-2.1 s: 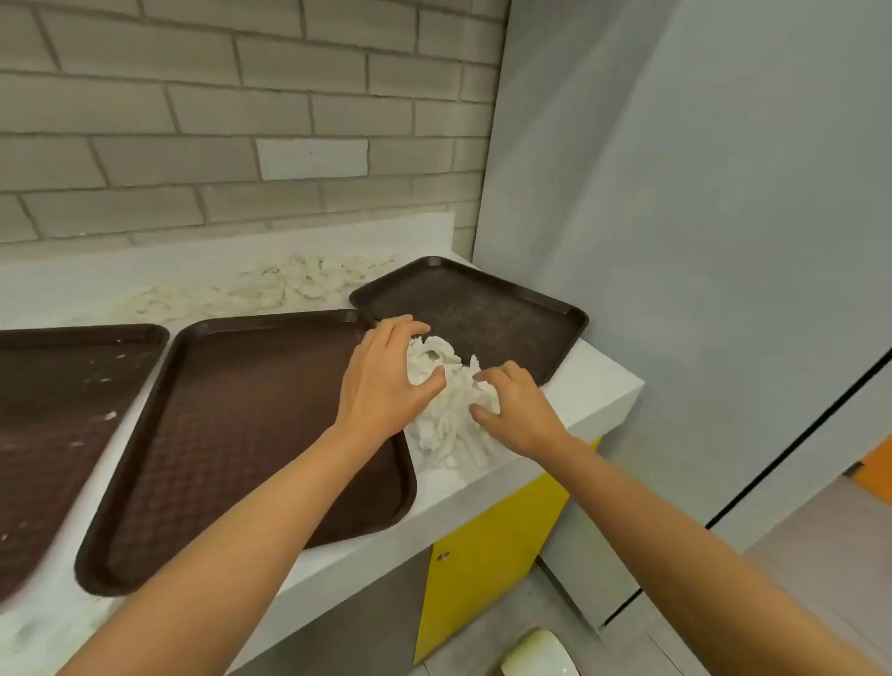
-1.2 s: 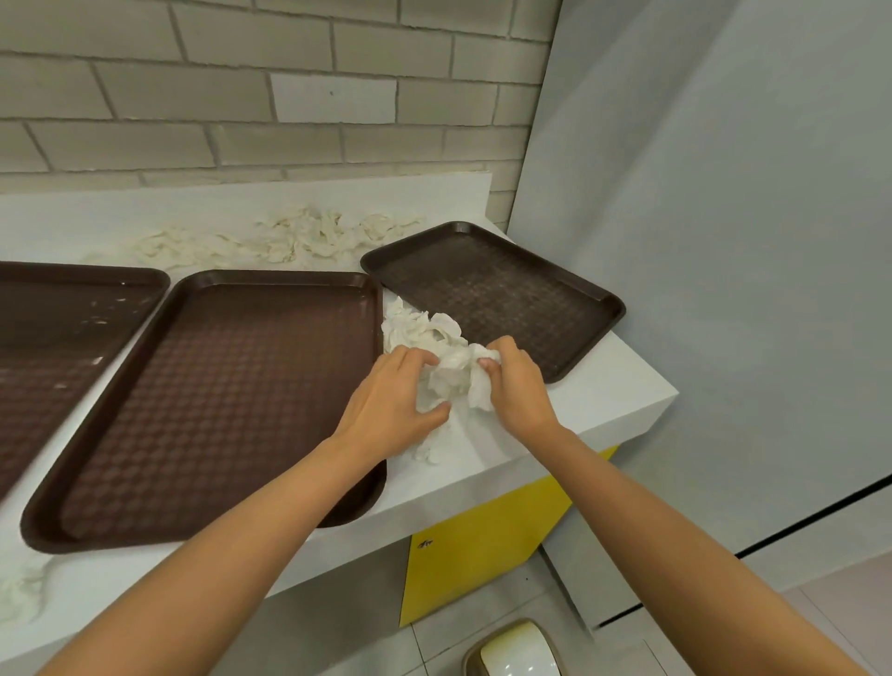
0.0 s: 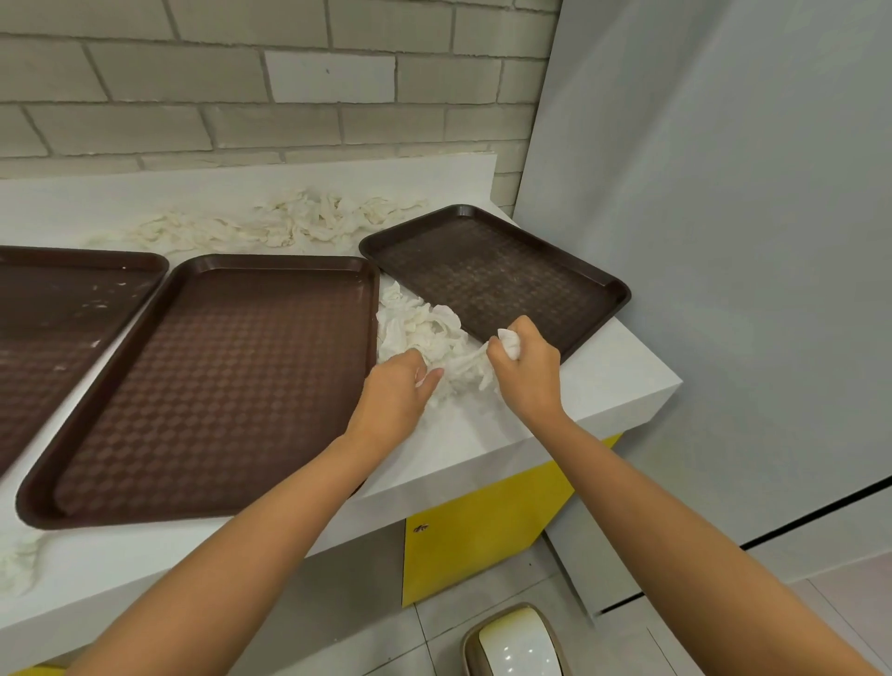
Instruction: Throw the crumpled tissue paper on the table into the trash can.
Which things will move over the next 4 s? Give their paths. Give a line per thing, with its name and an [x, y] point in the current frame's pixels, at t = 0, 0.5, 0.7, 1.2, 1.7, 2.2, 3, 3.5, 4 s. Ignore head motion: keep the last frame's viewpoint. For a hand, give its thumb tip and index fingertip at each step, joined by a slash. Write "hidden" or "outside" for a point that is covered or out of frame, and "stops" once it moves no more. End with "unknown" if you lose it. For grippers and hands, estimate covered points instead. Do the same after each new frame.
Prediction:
crumpled white tissue wad: [506, 346] [511, 367] [522, 384] [542, 508] [572, 624] [590, 660] outside hidden hidden
small crumpled white tissue: [417, 378] [419, 373] [430, 388] [459, 504] [487, 627] [514, 672] outside hidden hidden
left hand: [436, 365]/[419, 379] [447, 346]/[424, 384] [464, 364]/[437, 404] [477, 504]/[468, 528] [504, 623]/[505, 654] [525, 670]/outside outside outside outside
right hand: [497, 335]/[506, 350] [484, 358]/[503, 366] [500, 398]/[520, 386] [542, 521]/[545, 514] [566, 645]/[571, 637] [581, 664]/[580, 660] outside outside outside

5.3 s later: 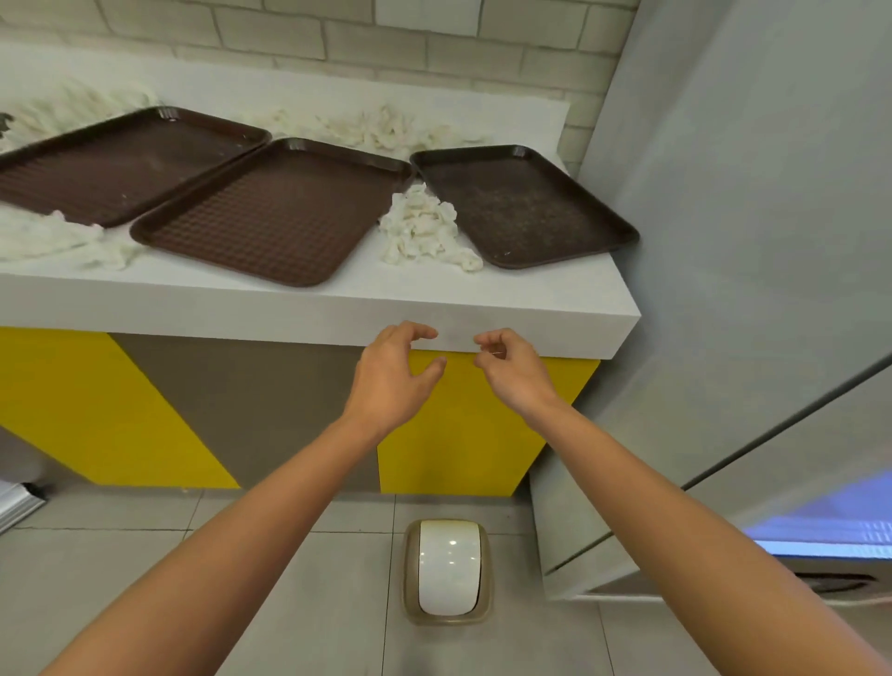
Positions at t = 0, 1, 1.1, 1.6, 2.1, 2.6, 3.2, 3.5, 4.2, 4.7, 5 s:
large crumpled white tissue: [418, 224] [418, 224] [418, 224] [425, 232] [429, 242] [432, 241] [426, 231] [410, 214] [408, 210] [412, 219] [411, 245]
torn crumpled white tissue: [461, 258] hidden hidden hidden [443, 219] [450, 224] [458, 218] [463, 212] [462, 222] [456, 236] [471, 247]
left hand: [442, 354]/[435, 331] [403, 227]/[396, 205] [405, 226]/[398, 202] [408, 230]/[403, 207] [424, 254]/[413, 220] [422, 240]/[418, 208] [399, 213]/[402, 198] [376, 180]/[383, 201] [396, 179]/[382, 201] [391, 195]/[401, 182] [397, 200]/[406, 209]
right hand: [477, 351]/[473, 338] [416, 244]/[432, 215] [414, 245]/[428, 226] [429, 247]/[428, 248] [438, 207]/[436, 221] [436, 210]/[442, 211] [464, 206]/[461, 190] [446, 194]/[459, 196] [456, 211]/[450, 202] [458, 213]/[451, 208] [452, 217]/[458, 225]

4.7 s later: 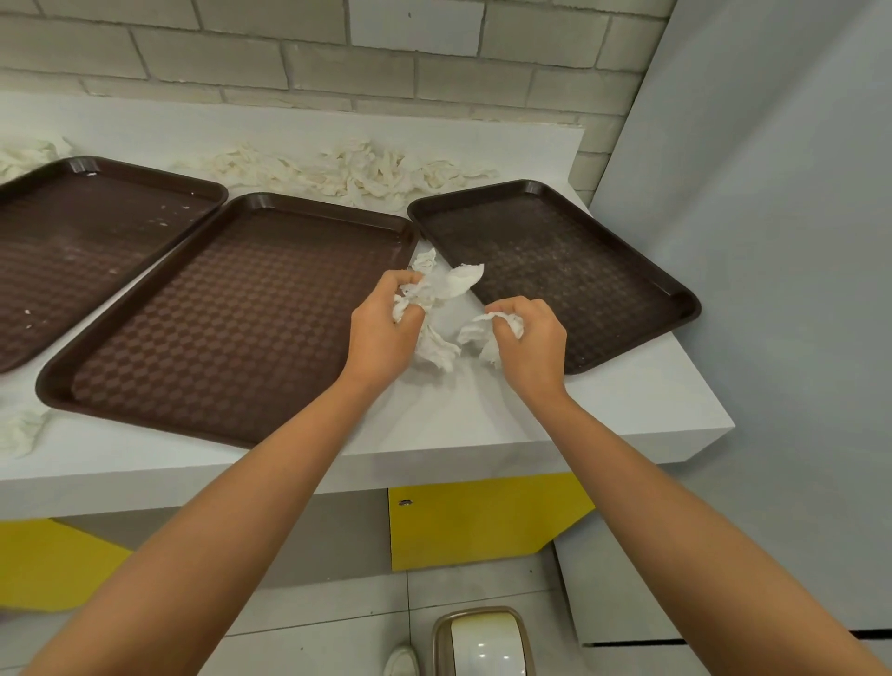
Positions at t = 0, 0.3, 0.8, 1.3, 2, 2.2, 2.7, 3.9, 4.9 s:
large crumpled white tissue: [428, 307] [444, 357] [512, 526] outside outside outside outside hidden hidden
torn crumpled white tissue: [491, 333] [522, 360] [580, 513] [590, 648] outside outside outside hidden hidden
left hand: [413, 303]/[424, 283] [427, 320]/[441, 333] [492, 459]/[490, 512] [504, 617]/[507, 658] outside outside outside outside [496, 662]/[486, 633]
right hand: [500, 315]/[488, 306] [501, 334]/[506, 339] [576, 474]/[609, 516] [578, 600]/[614, 650] outside outside outside outside [522, 636]/[514, 614]

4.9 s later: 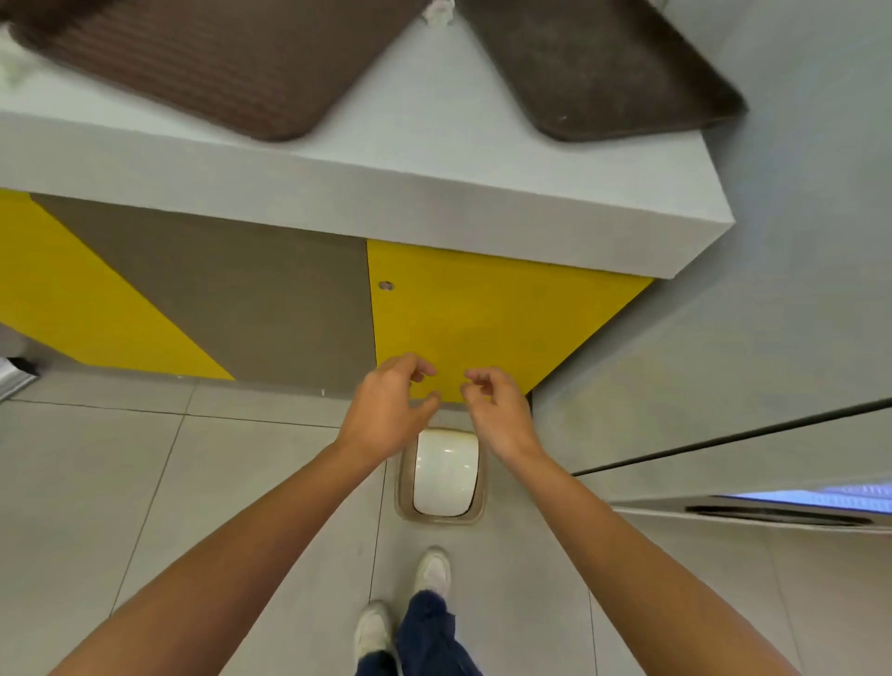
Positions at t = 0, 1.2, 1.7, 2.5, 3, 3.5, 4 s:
small white tissue scrap: [439, 11] [439, 11] [434, 9] outside outside [122, 2] [122, 39]
small crumpled white tissue: [11, 63] [11, 63] [11, 63] [11, 63] [11, 63] [30, 75] outside
left hand: [436, 390]/[432, 370] [304, 18]/outside outside outside outside [22, 73]/[13, 61] outside
right hand: [465, 381]/[463, 370] [396, 26]/[405, 8] [425, 15]/outside outside outside outside outside/[97, 60]

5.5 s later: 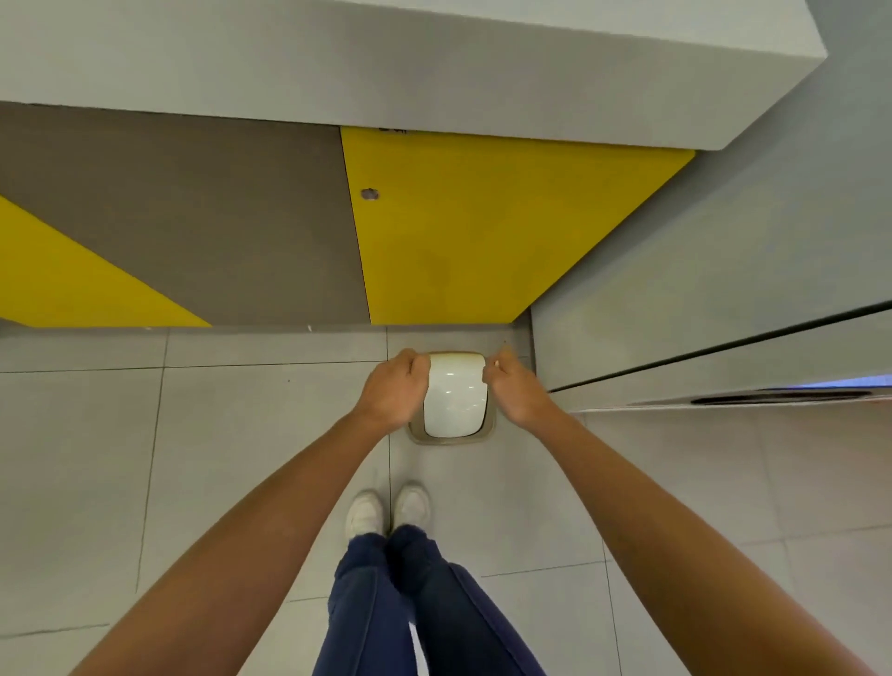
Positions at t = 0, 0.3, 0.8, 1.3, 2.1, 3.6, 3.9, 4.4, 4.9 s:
white trash can swing lid: [454, 394] [454, 394] [455, 388] [458, 376] [442, 394] stops
left hand: [415, 355]/[421, 381] [429, 404]/[434, 418] [447, 438]/[450, 442] [452, 436]/[450, 424] [356, 372]/[358, 351] outside outside outside outside
right hand: [489, 365]/[487, 376] [475, 415]/[472, 418] [457, 429]/[449, 427] [459, 422]/[459, 411] [412, 363]/[406, 358] outside outside outside outside

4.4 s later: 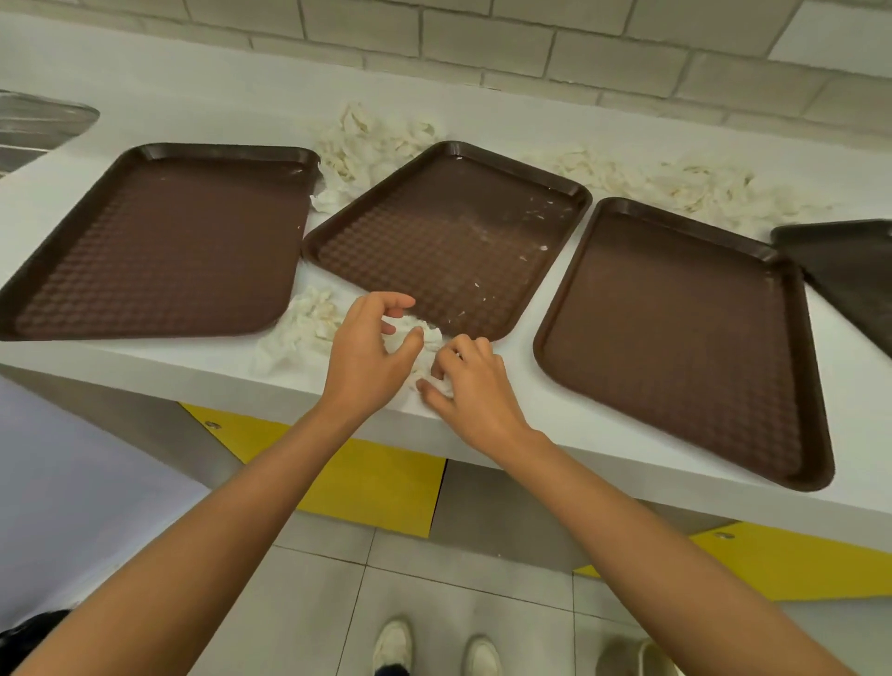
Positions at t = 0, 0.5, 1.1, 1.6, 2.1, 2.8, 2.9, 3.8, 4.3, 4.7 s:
crumpled white tissue wad: [432, 360] [471, 340] [505, 349] [497, 353] [503, 357] [625, 416] [661, 445] outside outside outside
crumpled off-white tissue bunch: [321, 326] [321, 326] [342, 325] [345, 327] [430, 350] [528, 414] [558, 437] [788, 629] outside outside
left hand: [419, 327]/[411, 299] [413, 335]/[407, 312] [426, 337]/[413, 338] [404, 304]/[404, 317] [427, 277]/[401, 285] [552, 362]/[531, 355] [594, 394]/[579, 391] [888, 620]/outside [873, 659]/outside outside
right hand: [419, 379]/[436, 377] [479, 341]/[462, 332] [475, 331]/[503, 350] [467, 342]/[489, 354] [468, 346]/[490, 358] [610, 426]/[629, 432] [654, 459]/[682, 468] outside outside outside

